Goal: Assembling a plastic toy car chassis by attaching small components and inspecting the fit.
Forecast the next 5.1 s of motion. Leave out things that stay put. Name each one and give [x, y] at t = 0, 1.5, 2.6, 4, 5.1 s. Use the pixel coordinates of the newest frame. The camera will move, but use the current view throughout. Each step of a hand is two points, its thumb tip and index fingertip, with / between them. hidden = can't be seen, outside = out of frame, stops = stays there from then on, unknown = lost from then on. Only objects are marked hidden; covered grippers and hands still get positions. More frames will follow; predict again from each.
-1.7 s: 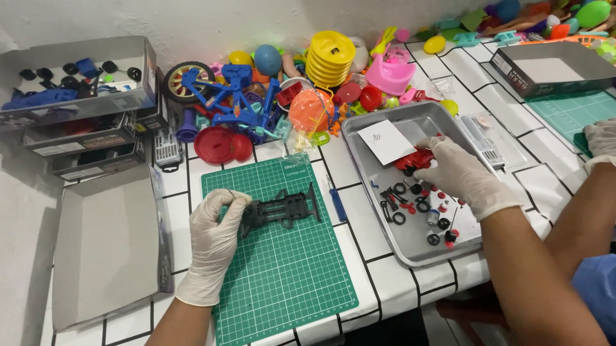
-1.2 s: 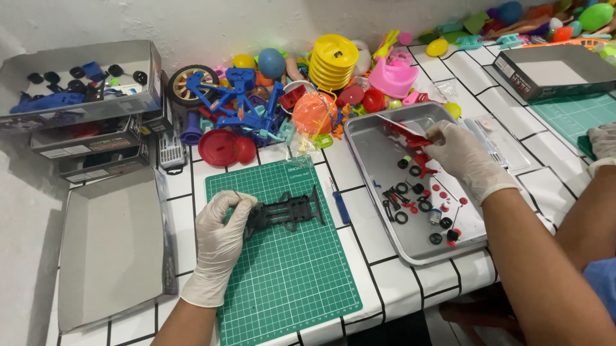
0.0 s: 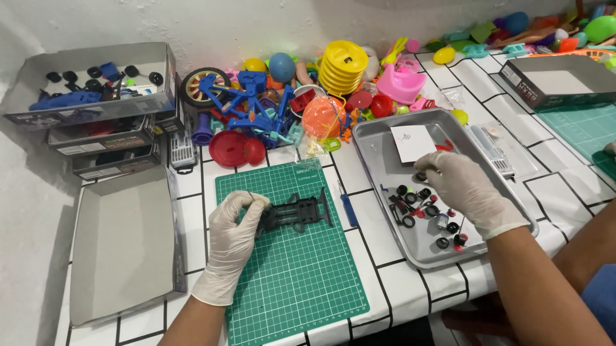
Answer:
black toy car chassis: [294, 213] [280, 216] [292, 213] [276, 228] [277, 226]
metal axle with black wheel: hidden [321, 200] [294, 241] [286, 257] [323, 216]
left hand: [264, 197]/[264, 209] [296, 234]/[296, 229] [289, 223]/[284, 193] [276, 210]/[269, 216] [272, 208]/[264, 216]
right hand: [430, 174]/[415, 169] [324, 206]/[319, 197] [305, 193]/[304, 184] [294, 261]/[287, 247] [323, 221]/[322, 216]

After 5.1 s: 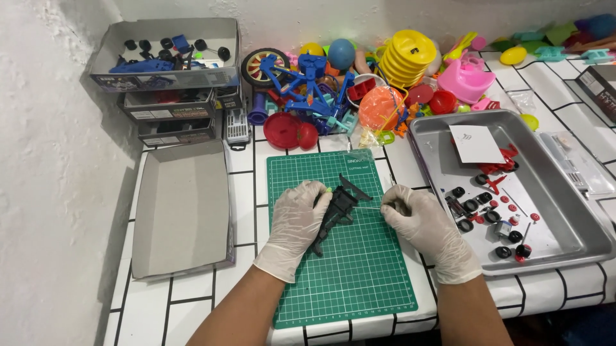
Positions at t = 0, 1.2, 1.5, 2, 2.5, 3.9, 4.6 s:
black toy car chassis: [336, 211] [334, 209] [331, 195] [317, 185] [319, 187] [320, 191] [326, 191]
small green gear: [328, 190] [324, 186] [317, 173] [302, 167] [308, 167] [310, 173] [313, 179]
metal axle with black wheel: [380, 209] [367, 198] [357, 181] [335, 175] [333, 178] [340, 180] [341, 182]
left hand: [332, 193]/[323, 200] [327, 189]/[324, 191] [317, 177]/[319, 172] [306, 169]/[302, 163] [312, 172]/[308, 167] [317, 175]/[311, 159] [319, 184]/[313, 169]
right hand: [382, 213]/[380, 208] [371, 211]/[370, 196] [354, 190]/[359, 173] [336, 187]/[338, 172] [335, 187]/[337, 174] [340, 194]/[349, 173] [348, 188]/[353, 176]

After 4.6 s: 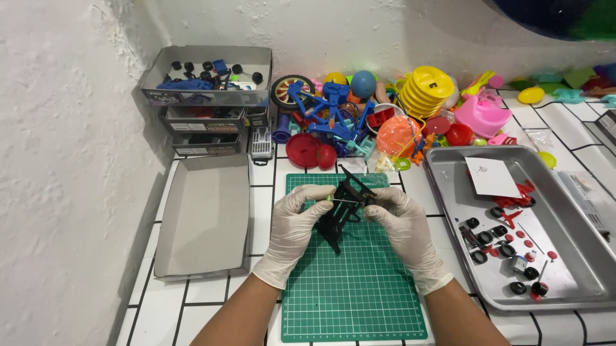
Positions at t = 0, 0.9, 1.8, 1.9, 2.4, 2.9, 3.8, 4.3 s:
black toy car chassis: [342, 210] [340, 227] [351, 233] [354, 235] [341, 217] [333, 196] [335, 218] [336, 219]
small green gear: [330, 197] [333, 203] [337, 208] [339, 209] [341, 206] [348, 216] [327, 198] [328, 198]
left hand: [336, 202]/[331, 188] [341, 208]/[336, 193] [344, 212]/[340, 197] [348, 213]/[343, 199] [345, 211]/[339, 190] [352, 216]/[353, 205] [330, 201]/[329, 183] [330, 201]/[332, 187]
right hand: [362, 210]/[368, 198] [367, 205]/[355, 200] [373, 202]/[361, 201] [376, 201]/[361, 204] [366, 207]/[355, 195] [366, 209]/[357, 191] [349, 220]/[345, 205] [346, 216]/[345, 202]

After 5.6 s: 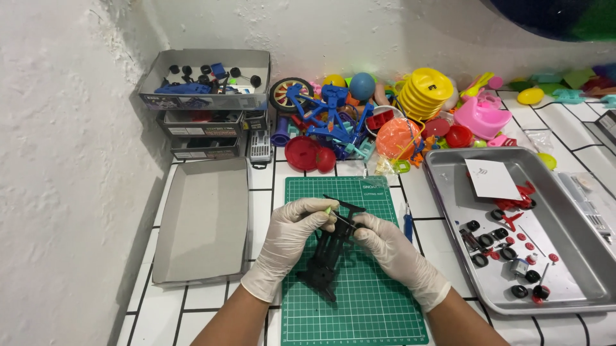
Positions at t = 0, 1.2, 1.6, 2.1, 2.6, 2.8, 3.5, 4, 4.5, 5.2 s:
black toy car chassis: [330, 249] [333, 254] [334, 246] [342, 223] [342, 225] [343, 227] [343, 237] [345, 242] [344, 235] [340, 235]
small green gear: [328, 210] [335, 220] [342, 216] [350, 211] [355, 210] [358, 210] [352, 214] [352, 217] [350, 219] [340, 216]
metal axle with black wheel: [350, 224] [352, 227] [355, 224] [362, 216] [365, 213] [368, 212] [361, 216] [359, 219] [359, 220] [353, 217]
left hand: [329, 215]/[335, 203] [338, 225]/[342, 219] [337, 218]/[344, 207] [310, 195]/[330, 187] [310, 192]/[319, 191] [307, 188]/[318, 187] [354, 218]/[352, 202] [356, 225]/[343, 190] [349, 223]/[352, 203] [346, 218]/[345, 206]
right hand: [357, 231]/[346, 233] [355, 233]/[343, 238] [359, 231]/[341, 228] [366, 220]/[355, 221] [368, 216]/[356, 208] [371, 214]/[360, 205] [361, 217]/[357, 209] [352, 216]/[348, 213] [360, 211]/[348, 217] [358, 217]/[350, 207]

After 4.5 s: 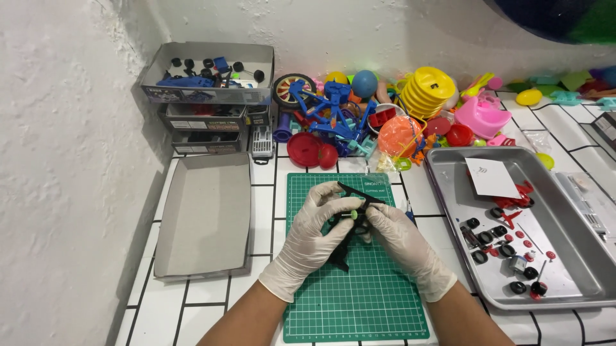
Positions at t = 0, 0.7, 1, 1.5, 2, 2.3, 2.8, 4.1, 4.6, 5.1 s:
small green gear: [353, 214] [343, 211] [341, 213] [342, 211] [338, 210] [336, 207] [338, 199] stops
metal axle with black wheel: [361, 216] [355, 213] [353, 214] [353, 214] [355, 212] [356, 210] [357, 202] stops
left hand: [352, 218]/[356, 198] [349, 213]/[348, 202] [346, 214]/[345, 206] [346, 211]/[343, 208] [344, 211]/[342, 206] [339, 210]/[342, 205] [341, 212]/[339, 188] [344, 204]/[337, 185] [345, 207]/[337, 187] [350, 206]/[346, 191]
right hand: [362, 207]/[349, 213] [360, 213]/[352, 202] [356, 217]/[348, 203] [352, 220]/[353, 203] [356, 216]/[356, 203] [359, 217]/[358, 207] [366, 209]/[361, 198] [366, 207]/[374, 195] [359, 213]/[368, 194] [362, 210]/[367, 191]

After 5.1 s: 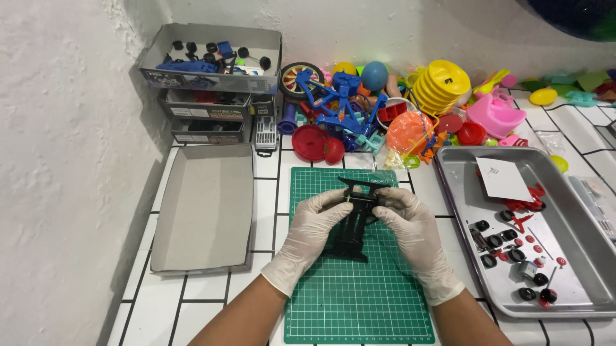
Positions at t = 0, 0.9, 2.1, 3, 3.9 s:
black toy car chassis: [353, 221] [354, 221] [342, 217] [343, 229] [344, 230]
metal axle with black wheel: [367, 201] [369, 198] [357, 196] [361, 212] [361, 215]
left hand: [361, 204]/[358, 188] [353, 202]/[357, 190] [343, 198]/[338, 181] [333, 203]/[340, 202] [342, 215]/[337, 197]
right hand: [372, 208]/[378, 189] [372, 207]/[376, 189] [402, 197]/[404, 183] [532, 269]/[531, 264] [543, 260]/[553, 271]

